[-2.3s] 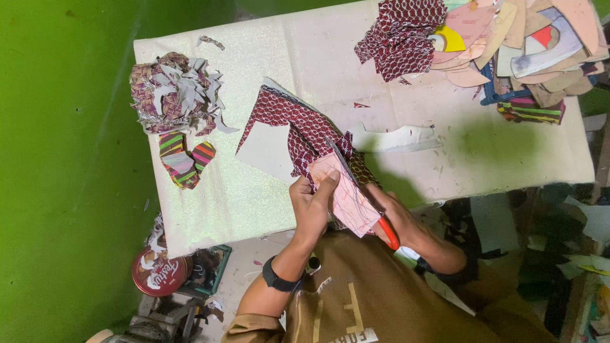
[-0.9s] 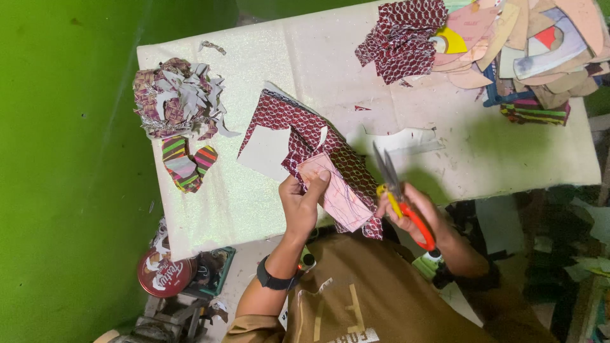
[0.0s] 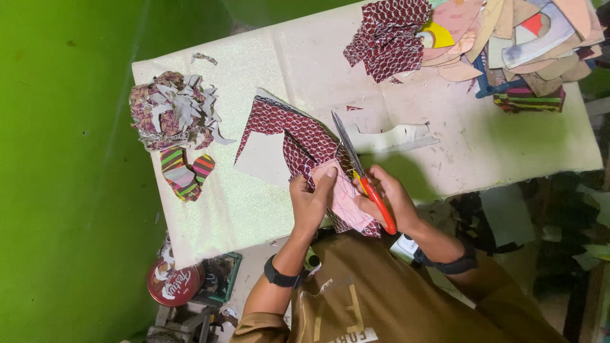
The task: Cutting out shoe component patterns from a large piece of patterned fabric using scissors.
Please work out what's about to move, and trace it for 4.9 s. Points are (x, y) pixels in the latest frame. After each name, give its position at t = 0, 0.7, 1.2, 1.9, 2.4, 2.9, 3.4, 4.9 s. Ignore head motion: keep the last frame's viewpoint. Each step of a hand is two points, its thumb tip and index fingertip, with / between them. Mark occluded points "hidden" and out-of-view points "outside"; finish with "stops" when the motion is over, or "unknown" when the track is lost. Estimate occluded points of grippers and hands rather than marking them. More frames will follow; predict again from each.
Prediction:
scissors with red and yellow handles: (363, 179) (372, 200) (365, 198) (357, 193) (356, 194) (363, 184) (382, 165) (390, 160)
pink paper pattern template: (343, 197) (324, 193) (333, 200) (336, 203) (334, 203) (336, 205) (348, 210) (349, 204)
left hand: (332, 171)/(333, 178) (306, 165)/(310, 159) (319, 172)/(322, 167) (328, 172)/(331, 169) (326, 173)/(330, 170) (327, 175)/(329, 174) (354, 185)/(356, 184) (363, 181)/(362, 178)
right hand: (355, 201)/(358, 185) (373, 217)/(372, 206) (370, 222)/(360, 201) (354, 215)/(357, 198) (354, 216)/(357, 201) (356, 207)/(360, 191) (367, 194)/(369, 171) (373, 182)/(385, 164)

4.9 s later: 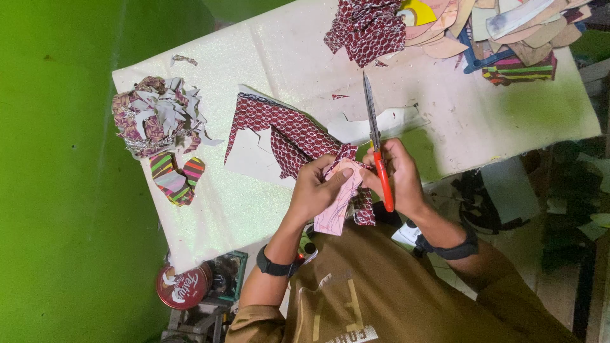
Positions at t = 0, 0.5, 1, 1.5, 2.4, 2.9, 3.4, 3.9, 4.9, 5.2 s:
scissors with red and yellow handles: (376, 148) (402, 181) (438, 183) (474, 176) (472, 173) (470, 179) (472, 178) (471, 178) (473, 178) (476, 178)
pink paper pattern template: (337, 197) (328, 197) (382, 184) (432, 173) (439, 172) (441, 177) (441, 179) (440, 179) (439, 181) (435, 183)
large maroon patterned fabric: (288, 137) (296, 135) (333, 127) (368, 120) (359, 124) (362, 121) (360, 122) stops
left hand: (349, 172)/(349, 170) (339, 171)/(335, 173) (398, 156)/(388, 163) (449, 144)/(439, 150) (451, 141)/(444, 148) (451, 148)/(446, 153) (451, 149)/(447, 155) (449, 149)/(446, 155) (451, 152)/(446, 158) (448, 153)/(444, 160)
right hand: (361, 172)/(371, 153) (415, 201)/(392, 183) (459, 212)/(430, 194) (496, 197)/(461, 193) (484, 176)/(468, 181) (485, 172)/(478, 187) (493, 206)/(466, 194) (488, 194)/(467, 192) (487, 208)/(476, 192) (489, 209)/(486, 187)

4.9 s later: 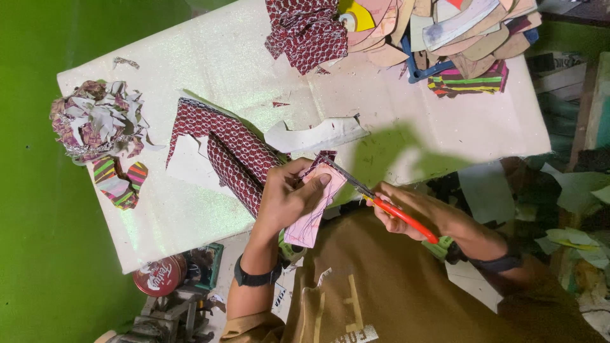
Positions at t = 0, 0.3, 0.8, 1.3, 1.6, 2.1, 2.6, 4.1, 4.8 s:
scissors with red and yellow handles: (371, 196) (370, 197) (368, 198) (369, 198) (367, 197) (364, 196) (362, 195) (369, 145) (380, 121)
pink paper pattern template: (314, 205) (311, 206) (312, 208) (312, 210) (311, 212) (311, 213) (312, 214) (332, 208) (328, 168)
left hand: (326, 177)/(325, 181) (324, 177)/(324, 183) (327, 180)/(321, 190) (328, 182)/(319, 194) (328, 182)/(323, 190) (329, 187)/(321, 194) (331, 190)/(328, 191) (352, 186)/(351, 177) (318, 179)/(320, 168)
right hand: (379, 228)/(374, 210) (377, 229)/(380, 206) (382, 207)/(373, 208) (385, 227)/(384, 209) (377, 233)/(386, 208) (372, 231)/(384, 205) (373, 222)/(380, 206) (359, 181)/(358, 158) (359, 156)/(369, 133)

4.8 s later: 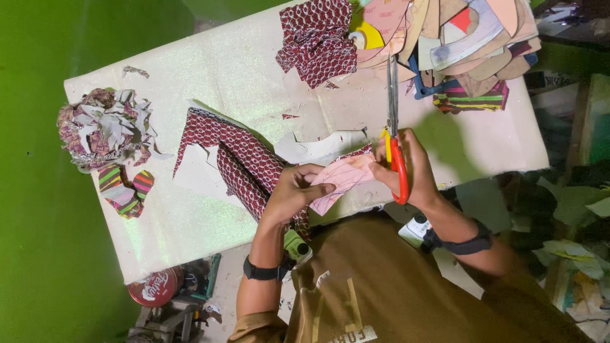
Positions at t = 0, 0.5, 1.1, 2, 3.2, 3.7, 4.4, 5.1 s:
scissors with red and yellow handles: (394, 135) (346, 128) (331, 177) (310, 188) (359, 174) (373, 186) (388, 194) (371, 199)
pink paper pattern template: (341, 179) (284, 155) (256, 183) (252, 183) (283, 166) (293, 164) (291, 155) (302, 159)
large maroon patterned fabric: (243, 158) (221, 157) (203, 158) (216, 158) (230, 162) (232, 163) (235, 162) (237, 163)
left hand: (331, 189)/(332, 179) (274, 179)/(269, 157) (240, 194)/(244, 175) (263, 188)/(254, 182) (286, 168)/(285, 173) (295, 167)/(292, 173) (293, 158)/(289, 169) (303, 163)/(302, 173)
right hand: (372, 169)/(383, 147) (316, 153)/(332, 134) (291, 188)/(301, 176) (277, 195)/(300, 179) (345, 195)/(350, 183) (384, 202)/(394, 191) (402, 190)/(380, 201) (380, 222)/(364, 207)

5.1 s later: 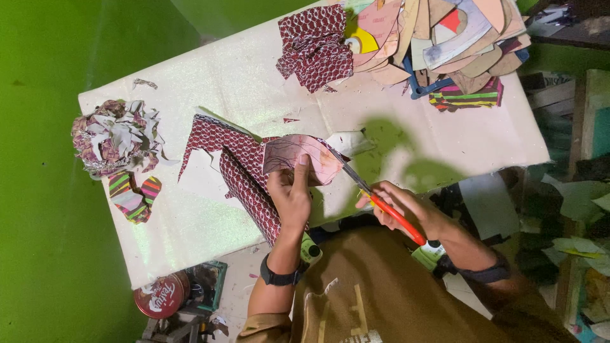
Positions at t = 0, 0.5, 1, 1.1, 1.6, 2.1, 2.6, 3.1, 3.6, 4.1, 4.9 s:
pink paper pattern template: (302, 157) (303, 158) (301, 158) (300, 159) (299, 162) (305, 166) (308, 168) (310, 169) (311, 171) (317, 175) (316, 174)
left hand: (303, 161)/(303, 171) (302, 161)/(304, 170) (300, 161)/(300, 157) (299, 161)/(300, 158) (298, 163)/(299, 159) (305, 167)/(307, 165) (308, 168)/(311, 169) (311, 169)/(314, 167) (313, 172)/(315, 183) (318, 174)/(320, 171) (320, 175)/(318, 192)
right hand: (378, 214)/(363, 202) (379, 206)/(363, 210) (377, 218)/(367, 209) (374, 223)/(371, 206) (380, 224)/(371, 206) (371, 224)/(374, 204) (369, 225)/(372, 203) (369, 221)/(373, 204) (369, 222)/(374, 201) (371, 222)/(376, 200) (376, 219)/(373, 205)

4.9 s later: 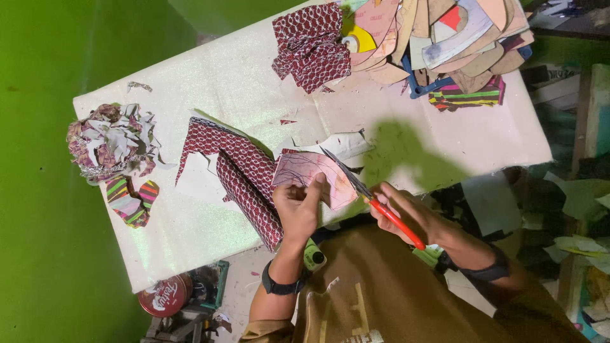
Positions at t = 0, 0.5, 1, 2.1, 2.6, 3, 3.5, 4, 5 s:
scissors with red and yellow handles: (369, 197) (367, 198) (372, 199) (372, 200) (370, 200) (371, 197) (368, 171) (350, 164) (329, 162)
pink paper pattern template: (315, 175) (318, 178) (328, 183) (324, 183) (323, 182) (322, 182) (317, 177) (306, 175) (273, 191)
large maroon patterned fabric: (238, 167) (238, 166) (241, 168) (245, 167) (245, 167) (245, 167) (242, 165) (233, 167) (207, 167)
left hand: (320, 176)/(318, 194) (322, 178)/(318, 199) (333, 184)/(326, 201) (329, 185)/(323, 199) (329, 184)/(323, 199) (327, 182)/(319, 201) (321, 180)/(316, 192) (310, 179)/(304, 175) (277, 200)/(267, 192)
right hand: (377, 220)/(373, 206) (374, 219)/(371, 203) (374, 222)/(386, 203) (380, 223)/(377, 208) (377, 224)/(376, 210) (378, 221)/(379, 199) (373, 192)/(379, 175) (354, 178)/(361, 160) (325, 162)/(327, 150)

